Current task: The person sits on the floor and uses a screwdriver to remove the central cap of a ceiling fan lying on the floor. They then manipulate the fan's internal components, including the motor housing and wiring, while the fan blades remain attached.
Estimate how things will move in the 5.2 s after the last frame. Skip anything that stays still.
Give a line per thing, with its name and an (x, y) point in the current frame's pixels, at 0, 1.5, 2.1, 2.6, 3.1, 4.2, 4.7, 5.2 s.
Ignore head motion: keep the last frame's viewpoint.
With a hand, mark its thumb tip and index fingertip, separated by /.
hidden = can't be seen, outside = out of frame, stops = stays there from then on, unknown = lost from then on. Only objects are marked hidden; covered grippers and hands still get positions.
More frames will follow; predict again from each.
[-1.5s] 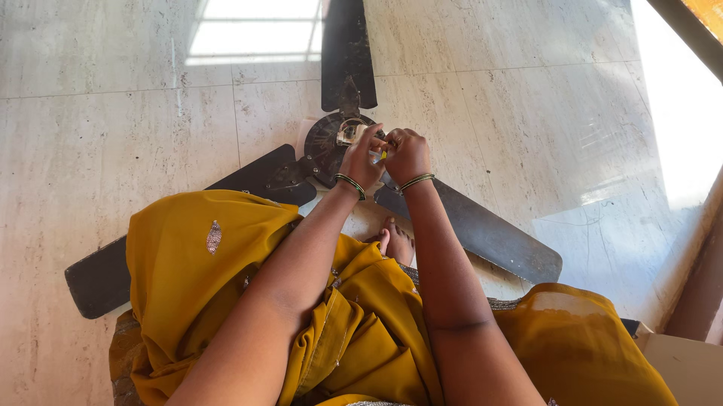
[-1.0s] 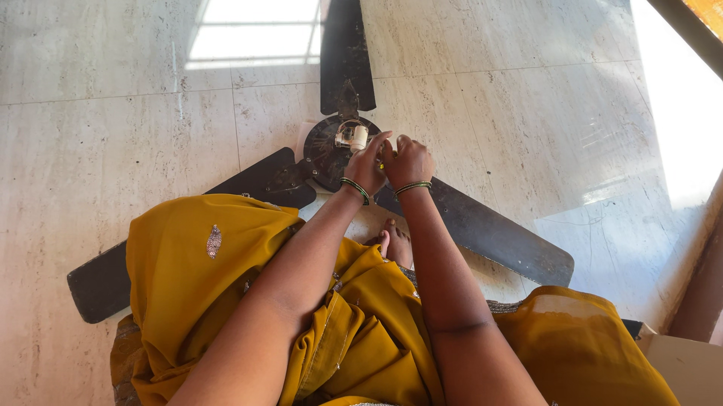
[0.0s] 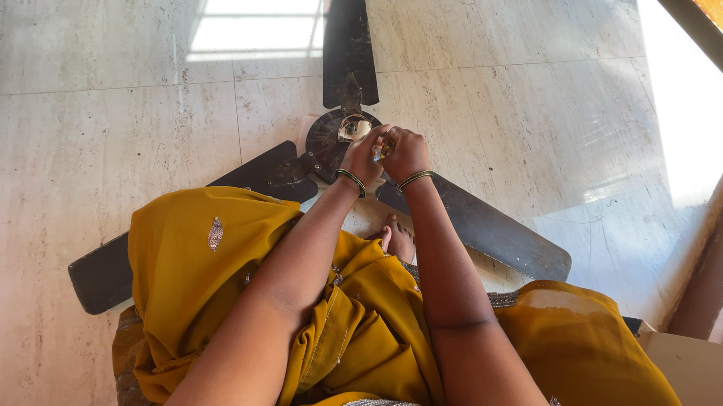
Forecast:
right hand: (383, 150)/(384, 140) (391, 150)/(387, 145) (388, 148)/(393, 143) (388, 146)/(396, 144) (384, 144)/(398, 149) (382, 158)/(381, 147) (383, 153)/(388, 146) (384, 153)/(392, 142)

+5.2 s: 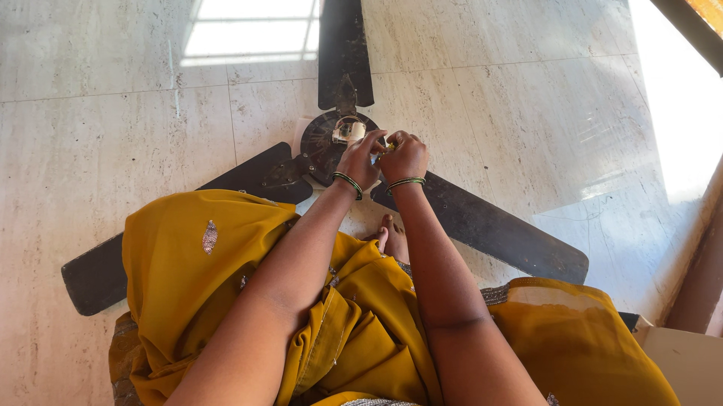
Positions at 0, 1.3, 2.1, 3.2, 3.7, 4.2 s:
yellow-handled screwdriver: (387, 148) (387, 153) (383, 152) (399, 155) (421, 158) (414, 171)
left hand: (381, 161)/(385, 132) (384, 162)/(386, 136) (383, 160)/(383, 133) (380, 167)/(380, 145) (377, 179)/(376, 163) (186, 145)/(181, 133)
right hand: (382, 154)/(390, 143) (393, 148)/(395, 143) (386, 148)/(387, 138) (408, 145)/(414, 141) (443, 126)/(435, 127) (424, 137)/(417, 138)

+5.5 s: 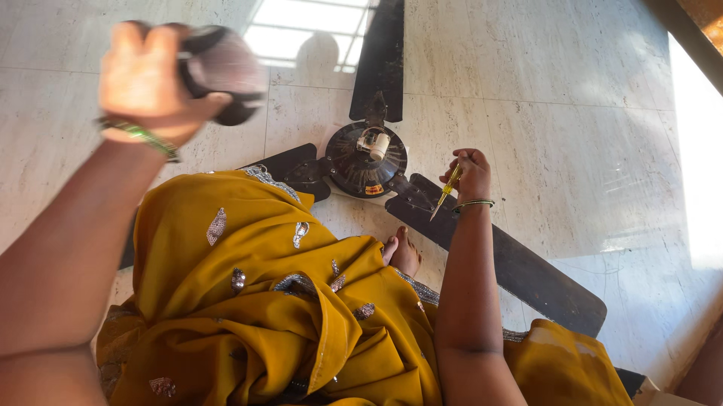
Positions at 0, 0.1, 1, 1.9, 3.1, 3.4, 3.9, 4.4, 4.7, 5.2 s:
yellow-handled screwdriver: (448, 187) (448, 183) (435, 191) hidden (425, 233) (426, 231) (438, 230) (433, 230) (430, 230) (425, 230)
dark conical fan cap: (221, 76) (308, 102) (375, 144) (365, 148) stops
white support block: hidden hidden hidden (318, 180) (311, 162) (313, 165) (376, 202) stops
left hand: (214, 105)/(176, 46) (301, 123)/(287, 68) (367, 157)/(359, 109) (322, 148)/(312, 137) (311, 149)/(302, 134) (311, 157)/(297, 155) (294, 189)/(283, 177) (289, 189)/(282, 177) (289, 187)/(284, 174) (289, 177)/(291, 149)
right hand: (463, 152)/(455, 153) (464, 148)/(456, 148) (448, 158)/(441, 157) (369, 206)/(390, 183) (395, 198)/(393, 173) (397, 198)/(394, 170) (390, 208)/(403, 175) (399, 214)/(414, 179) (402, 221)/(415, 184) (384, 213)/(399, 192)

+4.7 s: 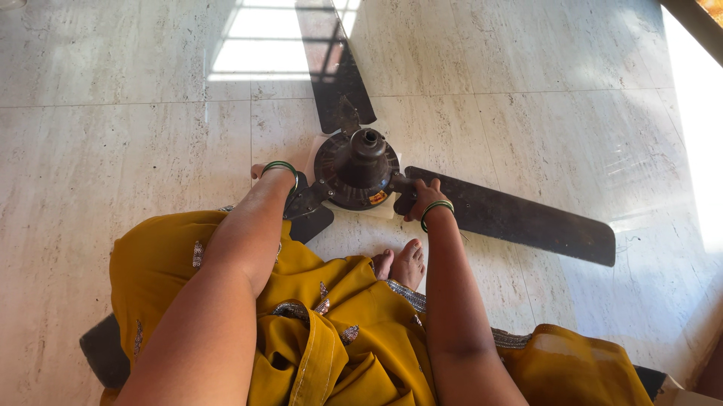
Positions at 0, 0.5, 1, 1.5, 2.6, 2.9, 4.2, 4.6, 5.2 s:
yellow-handled screwdriver: (435, 230) (430, 230) (435, 234) (432, 236) (411, 239) (391, 244) (396, 253) (405, 231) (422, 190)
white support block: (380, 210) (380, 210) (380, 210) (380, 210) (333, 203) (326, 204) (336, 198) (342, 203) (328, 199)
left hand: (289, 199)/(283, 185) (288, 188)/(288, 161) (286, 213)/(298, 166) (295, 196)/(300, 159) (333, 212)/(329, 211) (332, 209)/(332, 209) (335, 197)/(336, 207) (341, 198)/(337, 200) (377, 206)/(374, 213)
right hand: (406, 223)/(415, 184) (387, 217)/(400, 194) (388, 225)/(397, 195) (382, 220)/(394, 196) (370, 225)/(373, 212) (352, 224)/(359, 215) (364, 222)/(369, 203) (354, 228)/(360, 222) (428, 172)/(432, 161)

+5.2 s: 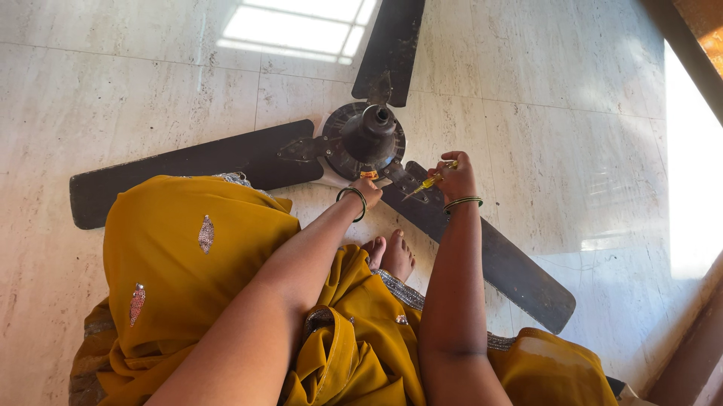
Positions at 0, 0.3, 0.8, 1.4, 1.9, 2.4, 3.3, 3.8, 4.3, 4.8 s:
yellow-handled screwdriver: (428, 183) (423, 188) (420, 190) (431, 196) (435, 186) (444, 178) (436, 178) (436, 164) (416, 154) (415, 153)
left hand: (378, 193)/(374, 200) (386, 198)/(380, 197) (353, 183)/(348, 190) (377, 189)/(375, 195) (385, 194)/(379, 193) (386, 197)/(381, 197) (388, 195)/(381, 191) stops
right hand: (436, 166)/(442, 156) (435, 170)/(433, 157) (428, 166)/(426, 160) (443, 170)/(439, 170) (443, 165)/(443, 165) (449, 170)/(458, 161) (441, 172)/(449, 167) (444, 160)/(448, 154) (427, 156)/(425, 146) (426, 153)/(425, 144)

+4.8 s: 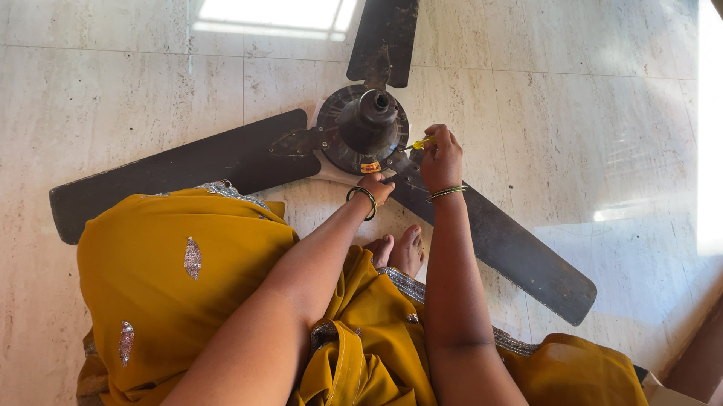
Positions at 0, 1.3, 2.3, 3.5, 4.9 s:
dark conical fan cap: (373, 118) (373, 118) (373, 118) (375, 119) (269, 100)
left hand: (394, 185)/(387, 181) (393, 183)/(387, 183) (392, 157)/(384, 159) (378, 140)/(386, 98) (274, 99)/(248, 55)
right hand: (432, 143)/(430, 134) (422, 141)/(419, 130) (413, 143)/(418, 137) stops

